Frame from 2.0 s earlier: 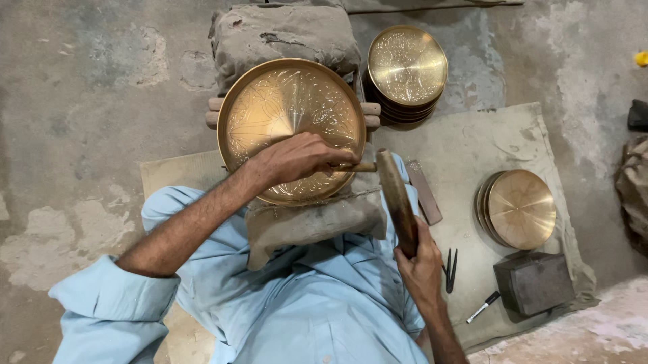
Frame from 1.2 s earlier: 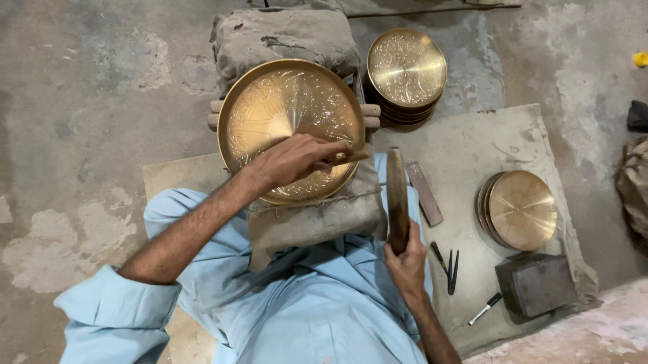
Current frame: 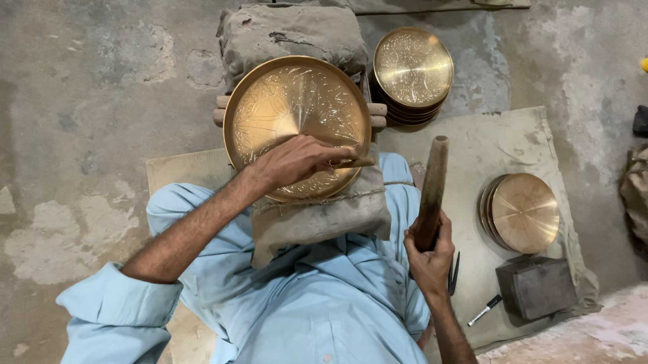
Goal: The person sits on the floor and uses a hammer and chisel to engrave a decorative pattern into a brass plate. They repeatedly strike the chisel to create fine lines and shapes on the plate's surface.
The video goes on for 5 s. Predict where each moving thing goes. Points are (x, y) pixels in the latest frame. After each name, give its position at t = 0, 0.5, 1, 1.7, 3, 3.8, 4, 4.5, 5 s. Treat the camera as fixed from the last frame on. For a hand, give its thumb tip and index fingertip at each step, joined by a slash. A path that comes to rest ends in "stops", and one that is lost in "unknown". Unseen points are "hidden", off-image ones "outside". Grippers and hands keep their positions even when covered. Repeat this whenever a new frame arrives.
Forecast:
small engraving chisel: (348, 163) (350, 170) (349, 172) (341, 155) (345, 176) (333, 154) (331, 154) (333, 165) (334, 174)
wooden mallet stick: (432, 194) (400, 204) (404, 204) (399, 193) (418, 221) (398, 203) (398, 192) (424, 193) (414, 216)
left hand: (331, 168)/(354, 153) (333, 160)/(359, 160) (328, 156)/(358, 159) (327, 168)/(350, 146) (330, 168)/(351, 167) (320, 169)/(341, 145) (318, 170)/(340, 144) (321, 170)/(341, 155) (318, 169)/(340, 163)
right hand: (408, 233)/(430, 208) (395, 240)/(414, 214) (392, 241)/(411, 216) (405, 237)/(418, 200) (383, 242)/(402, 230) (383, 240)/(409, 212) (393, 230)/(411, 197) (401, 230)/(431, 196) (391, 243)/(417, 218)

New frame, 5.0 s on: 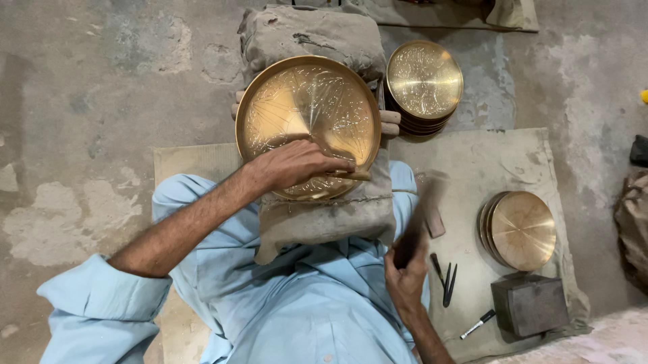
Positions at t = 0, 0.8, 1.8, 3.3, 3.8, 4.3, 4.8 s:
small engraving chisel: (344, 175) (340, 170) (336, 164) (335, 160) (336, 170) stops
wooden mallet stick: (418, 222) (388, 209) (409, 201) (385, 216) (400, 208) (408, 235) (409, 231)
left hand: (328, 168)/(351, 165) (323, 165)/(344, 161) (320, 171)/(342, 157) (316, 169)/(337, 154) (318, 161)/(339, 162) (316, 169)/(336, 170) (313, 167)/(336, 164)
right hand: (393, 248)/(420, 224) (385, 251)/(402, 217) (388, 239)/(415, 205) (374, 253)/(395, 226) (384, 244)/(408, 216) (379, 255)/(405, 233) (375, 253)/(398, 235)

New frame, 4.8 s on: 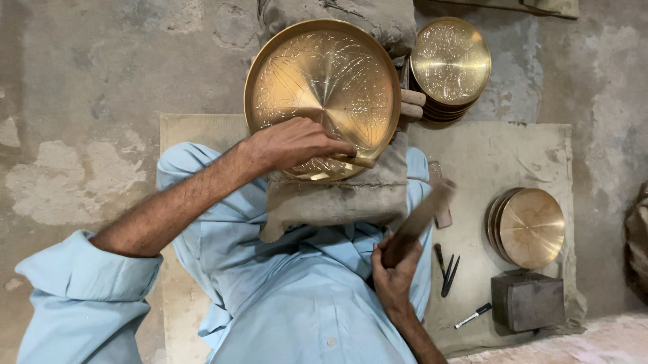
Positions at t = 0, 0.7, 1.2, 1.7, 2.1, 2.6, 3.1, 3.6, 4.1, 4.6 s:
small engraving chisel: (349, 160) (345, 147) (345, 153) (348, 145) (326, 117) (332, 131) (330, 127) (332, 132) stops
wooden mallet stick: (417, 224) (394, 204) (391, 202) (403, 211) (448, 200) (433, 147) (416, 122) (432, 128) (409, 159) (422, 139)
left hand: (326, 150)/(350, 149) (325, 154)/(352, 135) (326, 148)/(352, 142) (326, 134)/(357, 137) (322, 139)/(329, 102) (321, 146)/(336, 112) (320, 145)/(331, 112) (321, 148)/(336, 115) (322, 148)/(343, 119) (322, 148)/(343, 118)
right hand: (380, 243)/(406, 228) (382, 241)/(404, 210) (380, 244)/(401, 216) (389, 247)/(414, 221) (404, 223)/(417, 207) (425, 188)/(451, 154) (434, 168)/(445, 116) (424, 176)/(455, 127) (428, 197)/(433, 154) (436, 178)/(451, 134)

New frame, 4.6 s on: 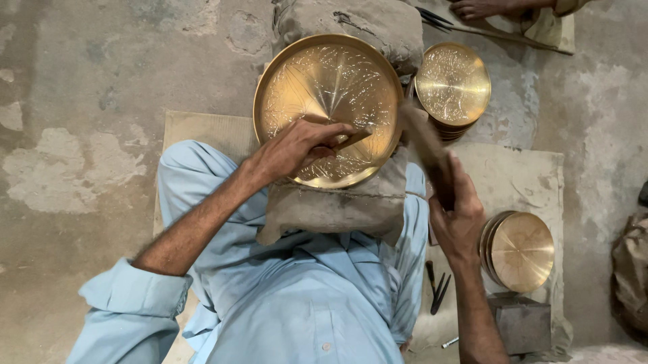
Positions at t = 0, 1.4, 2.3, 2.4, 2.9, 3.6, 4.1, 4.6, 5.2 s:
wooden mallet stick: (429, 155) (418, 155) (427, 169) (415, 156) (417, 154) (415, 175) (460, 167) (450, 152) (414, 163)
right hand: (440, 193)/(458, 152) (439, 193)/(445, 147) (425, 198)/(445, 158) (435, 196)/(443, 157) (434, 190)/(447, 151) (424, 210)/(438, 172) (429, 194)/(470, 167) (427, 187)/(463, 154) (435, 204)/(439, 159)

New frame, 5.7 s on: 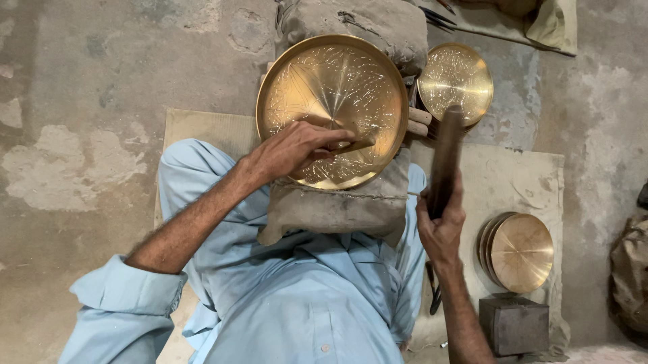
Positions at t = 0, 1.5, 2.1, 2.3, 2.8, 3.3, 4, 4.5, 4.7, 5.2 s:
small engraving chisel: (349, 148) (345, 148) (342, 142) (328, 122) (287, 116) (290, 122) stops
wooden mallet stick: (444, 164) (420, 165) (426, 168) (416, 165) (438, 138) (378, 112) (378, 107) (355, 74) (389, 95) (387, 97)
left hand: (331, 159)/(356, 134) (329, 159)/(354, 133) (324, 158)/(344, 129) (320, 141)/(333, 114) (296, 137)/(281, 105) (299, 140)/(284, 108) stops
right hand: (425, 196)/(460, 163) (430, 201)/(445, 162) (421, 196)/(441, 156) (420, 201)/(435, 161) (383, 193)/(394, 166) (403, 159)/(412, 113) (390, 130)/(371, 90) (394, 114)/(389, 53) (405, 104)/(384, 68) (408, 117)/(399, 70)

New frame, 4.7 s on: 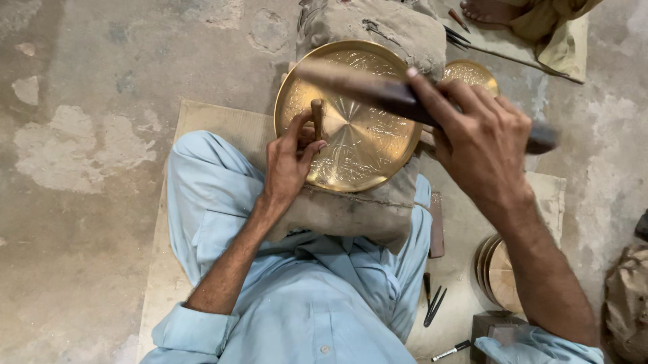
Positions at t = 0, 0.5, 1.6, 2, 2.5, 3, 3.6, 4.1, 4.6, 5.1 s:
small engraving chisel: (318, 121) (317, 125) (325, 120) (328, 120) (339, 130) (378, 140) (379, 148) (379, 150) (378, 140) (373, 152)
wooden mallet stick: (417, 103) (414, 105) (401, 68) (439, 114) (442, 138) (455, 174) (447, 205) (435, 212) (433, 200) (402, 208)
left hand: (324, 142)/(314, 111) (324, 144)/(312, 113) (332, 139)/(323, 108) (332, 140)/(324, 108) (339, 147)/(340, 119) (359, 147)/(385, 137) (355, 149)/(389, 141) (361, 142)/(388, 141) (357, 150)/(383, 132) (354, 140)/(378, 142)
right hand: (432, 113)/(417, 77) (432, 126)/(430, 80) (437, 119)/(442, 67) (441, 131)/(424, 91) (451, 148)/(436, 112) (442, 214)/(469, 183) (404, 238)/(439, 219) (393, 242)/(421, 225) (396, 236)/(424, 217) (381, 255)/(399, 230)

